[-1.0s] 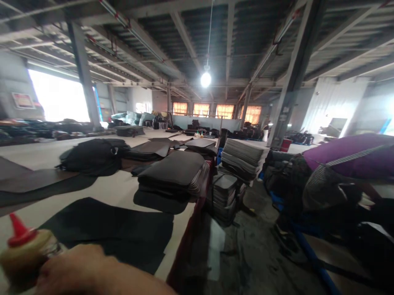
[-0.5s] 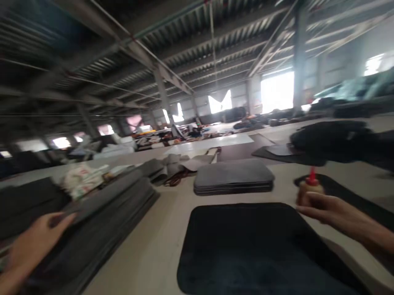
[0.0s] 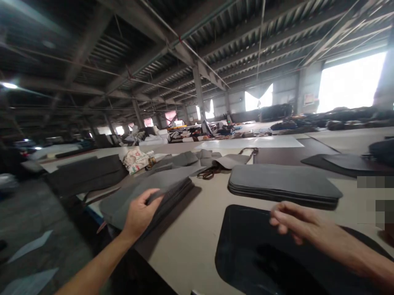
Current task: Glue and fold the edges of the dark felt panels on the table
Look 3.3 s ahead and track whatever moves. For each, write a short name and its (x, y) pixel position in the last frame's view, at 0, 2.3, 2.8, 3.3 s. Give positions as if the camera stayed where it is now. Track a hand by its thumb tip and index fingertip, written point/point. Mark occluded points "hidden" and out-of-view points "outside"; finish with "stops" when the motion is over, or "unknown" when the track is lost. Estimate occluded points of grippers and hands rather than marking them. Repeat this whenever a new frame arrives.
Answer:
gray felt panel: (145, 187) (237, 265) (227, 259) (277, 225)
right hand: (275, 214)/(276, 216) (315, 229)/(315, 245) (286, 228)/(300, 234) outside

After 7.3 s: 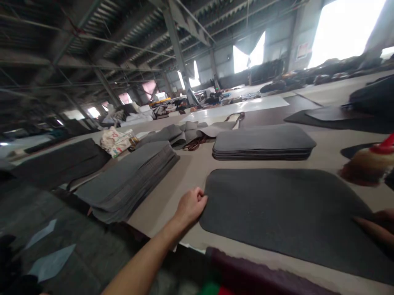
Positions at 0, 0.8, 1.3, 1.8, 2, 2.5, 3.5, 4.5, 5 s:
gray felt panel: (283, 213) (280, 210) (269, 208) (271, 211) (271, 211) (271, 211) (271, 211) (265, 209) (281, 241)
left hand: (205, 197)/(204, 200) (223, 182)/(220, 178) (249, 206)/(244, 189) (256, 185)/(255, 173) (255, 184)/(252, 172) (257, 184)/(252, 172) (251, 180)/(248, 173) (225, 223)/(225, 200) (206, 258)/(220, 227)

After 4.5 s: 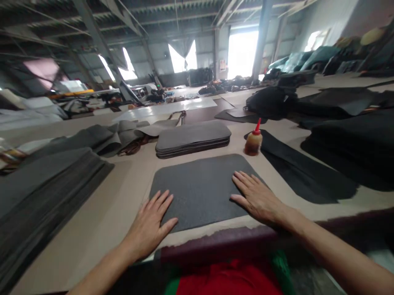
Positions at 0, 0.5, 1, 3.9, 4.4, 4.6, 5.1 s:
gray felt panel: (202, 192) (213, 212) (188, 128) hidden hidden hidden hidden
black felt panel: hidden hidden hidden outside outside outside (312, 222)
left hand: (174, 220)/(173, 197) (158, 266)/(169, 226) (130, 159)/(137, 166) unknown

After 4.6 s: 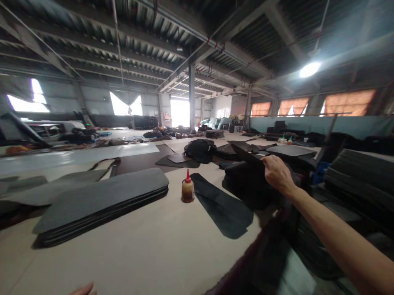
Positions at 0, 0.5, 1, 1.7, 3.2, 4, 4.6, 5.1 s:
glue bottle with red nozzle: (188, 189) (188, 189) (188, 189) (188, 189) hidden outside outside outside
black felt panel: (255, 162) (201, 293) outside (120, 287) (118, 292) stops
right hand: (264, 163)/(260, 163) outside outside outside/(188, 268) unknown

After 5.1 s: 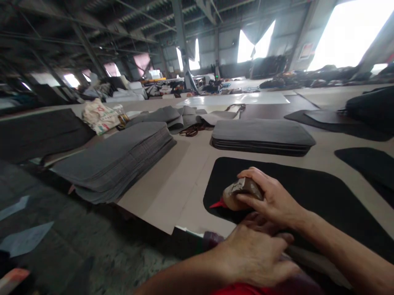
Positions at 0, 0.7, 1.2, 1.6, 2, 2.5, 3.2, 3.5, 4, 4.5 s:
glue bottle with red nozzle: (239, 194) (234, 182) (232, 179) (234, 170) (236, 152) (253, 147) (376, 167) outside outside outside
left hand: (306, 272)/(296, 240) (304, 271)/(294, 238) (305, 273)/(294, 239) (306, 273)/(294, 239) (304, 277)/(292, 241) (301, 276)/(293, 241) (289, 263)/(294, 239) (285, 259)/(292, 238) (285, 255)/(290, 236) (283, 254)/(292, 236)
right hand: (240, 193)/(239, 181) (234, 181)/(232, 170) (232, 178)/(230, 168) (233, 171)/(232, 162) (236, 151)/(237, 144) (253, 144)/(254, 140) (374, 164)/(372, 155) outside outside (392, 176)/outside

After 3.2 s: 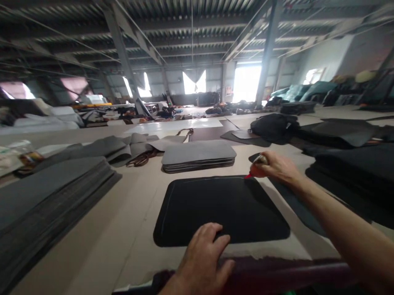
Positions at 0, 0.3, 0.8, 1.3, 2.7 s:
glue bottle with red nozzle: (259, 167) (275, 178) (319, 219) (267, 171) (257, 216)
left hand: (231, 265)/(232, 239) (229, 263)/(231, 239) (228, 259)/(230, 238) (227, 259)/(231, 238) (166, 221)/(169, 215)
right hand: (260, 165)/(259, 159) (276, 176)/(275, 169) (317, 216)/(315, 200) (268, 171)/(270, 165) (261, 216)/(256, 200)

